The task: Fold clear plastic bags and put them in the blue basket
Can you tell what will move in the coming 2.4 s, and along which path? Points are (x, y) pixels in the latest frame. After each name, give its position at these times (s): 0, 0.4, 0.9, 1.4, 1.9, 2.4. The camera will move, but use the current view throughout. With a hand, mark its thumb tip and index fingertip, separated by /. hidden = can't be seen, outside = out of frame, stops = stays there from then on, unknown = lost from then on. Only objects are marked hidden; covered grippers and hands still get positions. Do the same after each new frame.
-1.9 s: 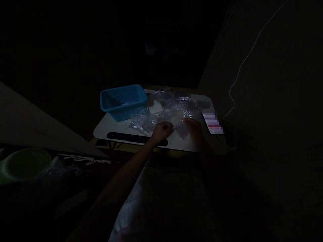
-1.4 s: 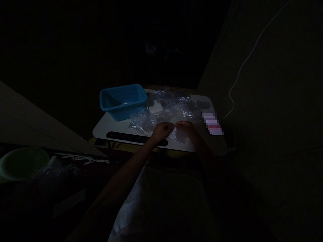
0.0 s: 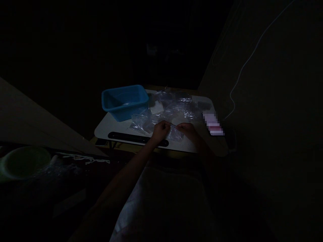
small clear plastic bag: (175, 132) (174, 131) (174, 129) (173, 130) (175, 128) (174, 123)
right hand: (176, 127)/(176, 130) (179, 126)/(179, 129) (183, 125)/(182, 128) (177, 129)/(178, 130) (180, 126)/(181, 128) (180, 121)/(183, 126)

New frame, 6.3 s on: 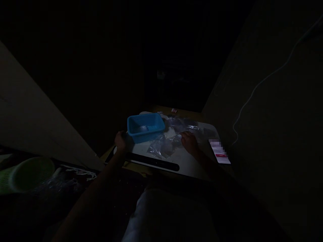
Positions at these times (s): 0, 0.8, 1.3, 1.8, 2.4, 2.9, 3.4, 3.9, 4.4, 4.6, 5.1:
large clear plastic bag: (178, 139) (188, 142) (187, 144) (184, 145) (185, 146) (185, 147) (185, 148) (184, 149) (184, 148) (185, 152) (185, 154)
right hand: (183, 137)/(178, 134) (192, 148)/(189, 147) (190, 151)/(193, 140) (185, 153)/(186, 148) (186, 158)/(183, 158) (184, 165)/(182, 163) (182, 160)/(181, 154) (184, 159)/(183, 154) (191, 156)/(189, 152) (194, 158)/(191, 158) (196, 150)/(193, 140)

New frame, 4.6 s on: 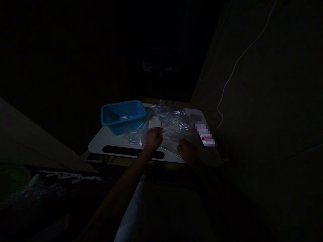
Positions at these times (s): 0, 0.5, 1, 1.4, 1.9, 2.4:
large clear plastic bag: (171, 140) (171, 142) (174, 143) (177, 145) stops
left hand: (159, 134)/(160, 129) (161, 134)/(162, 128) (170, 140)/(171, 136) (172, 145)/(173, 135) (171, 142)/(171, 134) (173, 148)/(174, 136)
right hand: (180, 145)/(178, 145) (182, 137)/(179, 127) (183, 139)/(178, 133) (186, 143)/(182, 137) (191, 141)/(188, 137) (183, 128)/(179, 126)

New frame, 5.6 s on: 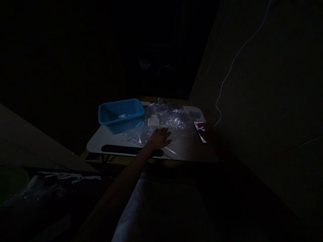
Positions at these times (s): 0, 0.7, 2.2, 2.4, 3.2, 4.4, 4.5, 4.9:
large clear plastic bag: hidden (180, 143) (171, 141) (171, 140) (175, 141) (178, 142) stops
right hand: (198, 128)/(196, 126) (204, 130)/(201, 129) (180, 141)/(181, 134) (181, 141)/(181, 133) (183, 138)/(182, 132) (197, 138)/(194, 136) unknown

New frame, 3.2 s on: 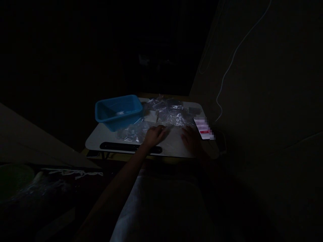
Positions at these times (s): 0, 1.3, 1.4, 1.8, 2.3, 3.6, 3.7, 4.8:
large clear plastic bag: (174, 138) (177, 139) (177, 139) (177, 139) (176, 139) (175, 138) (175, 138) (180, 134)
left hand: (164, 130)/(165, 128) (169, 137)/(171, 131) (169, 137)/(171, 132) (170, 136)/(171, 131) (169, 136)/(170, 131) (169, 137)/(170, 133) (169, 137)/(170, 132) (176, 140)/(178, 132)
right hand: (182, 135)/(181, 129) (197, 134)/(193, 133) unknown

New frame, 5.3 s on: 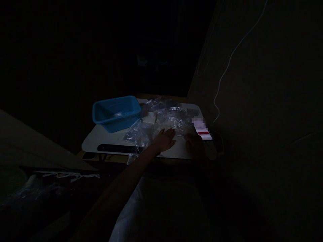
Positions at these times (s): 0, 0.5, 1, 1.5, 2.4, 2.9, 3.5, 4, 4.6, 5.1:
large clear plastic bag: (178, 132) (179, 135) (179, 136) (173, 137) (174, 140) (176, 140) (180, 139) (174, 135) stops
crumpled clear plastic bag: (141, 137) (141, 137) (141, 137) (154, 128) (155, 103) stops
left hand: (175, 141)/(176, 133) (175, 142)/(177, 133) (177, 131)/(178, 127) (154, 116)/(159, 115) (145, 101)/(148, 101) unknown

